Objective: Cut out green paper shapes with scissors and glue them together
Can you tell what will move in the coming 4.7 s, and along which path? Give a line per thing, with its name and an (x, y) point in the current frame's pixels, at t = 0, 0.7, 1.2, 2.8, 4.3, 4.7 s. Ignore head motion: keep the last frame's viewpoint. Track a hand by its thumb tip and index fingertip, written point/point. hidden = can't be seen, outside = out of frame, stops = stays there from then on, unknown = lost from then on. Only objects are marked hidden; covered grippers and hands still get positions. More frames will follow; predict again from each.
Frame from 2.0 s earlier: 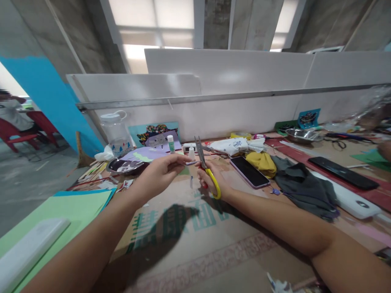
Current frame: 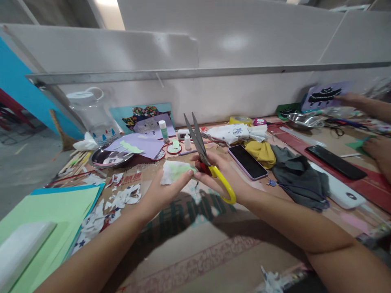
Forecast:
yellow and red handled scissors: (206, 163) (193, 183) (192, 185) (197, 183) stops
small green paper piece with white template: (177, 172) (157, 160) (143, 152) (152, 156) stops
right hand: (190, 174)/(192, 164) (187, 196)/(183, 191) (184, 191)/(182, 190) (183, 188)/(183, 183) (182, 192)/(183, 187) (183, 191)/(184, 186)

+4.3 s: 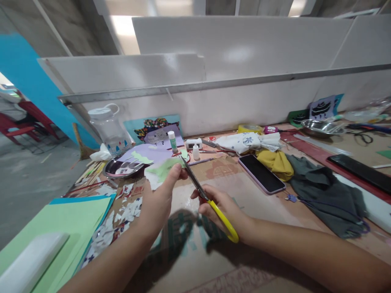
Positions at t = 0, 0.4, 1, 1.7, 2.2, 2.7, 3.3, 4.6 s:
right hand: (193, 209)/(193, 202) (194, 207)/(194, 200) (201, 205)/(193, 198) (202, 203)/(194, 199) (200, 207)/(194, 200) (199, 210)/(194, 201) stops

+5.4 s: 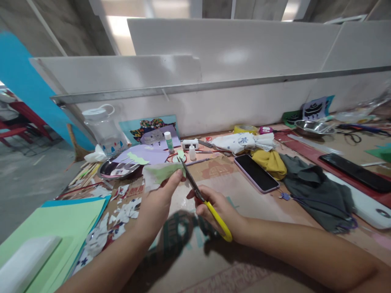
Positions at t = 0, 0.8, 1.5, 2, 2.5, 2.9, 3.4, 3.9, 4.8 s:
small green paper piece with white template: (162, 173) (158, 166) (164, 168) (165, 168) (165, 169) (165, 170) (165, 170) (165, 170) (165, 166)

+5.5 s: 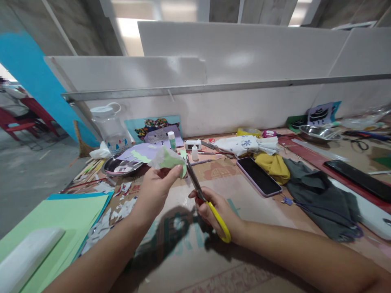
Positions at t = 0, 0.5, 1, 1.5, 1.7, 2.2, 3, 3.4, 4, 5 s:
small green paper piece with white template: (168, 160) (171, 163) (168, 170) (170, 172) (170, 172) (170, 172) (170, 169) (169, 158) (170, 162) (171, 166)
left hand: (182, 164)/(182, 162) (186, 168)/(183, 160) (183, 168)/(180, 170) (187, 170)/(183, 174) (185, 170)/(181, 174) (185, 171)/(182, 174) (184, 169)/(180, 176) (183, 164)/(181, 163) (185, 165)/(183, 161) (185, 169)/(182, 166)

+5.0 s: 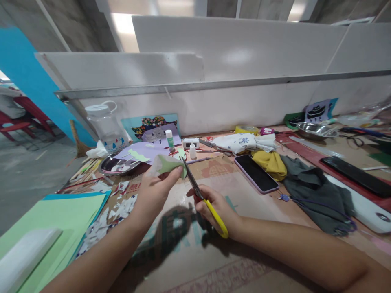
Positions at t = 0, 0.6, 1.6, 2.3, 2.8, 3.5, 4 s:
left hand: (181, 167)/(179, 164) (181, 165)/(179, 163) (182, 165)/(179, 165) (183, 168)/(183, 164) (184, 165)/(183, 161) (184, 166)/(181, 166) (185, 168)/(178, 174)

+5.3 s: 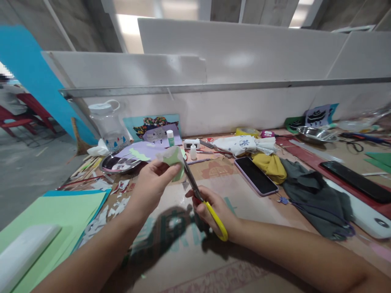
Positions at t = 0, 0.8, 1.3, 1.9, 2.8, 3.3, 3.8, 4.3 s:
small green paper piece with white template: (173, 158) (175, 160) (176, 162) (176, 163) (174, 162) (175, 159) (179, 166) (180, 167)
left hand: (182, 164)/(180, 160) (183, 165)/(183, 159) (183, 168)/(182, 162) (185, 170)/(181, 166) (185, 167)/(180, 161) (182, 162)/(181, 163) (185, 169)/(186, 164) (186, 173)/(185, 168)

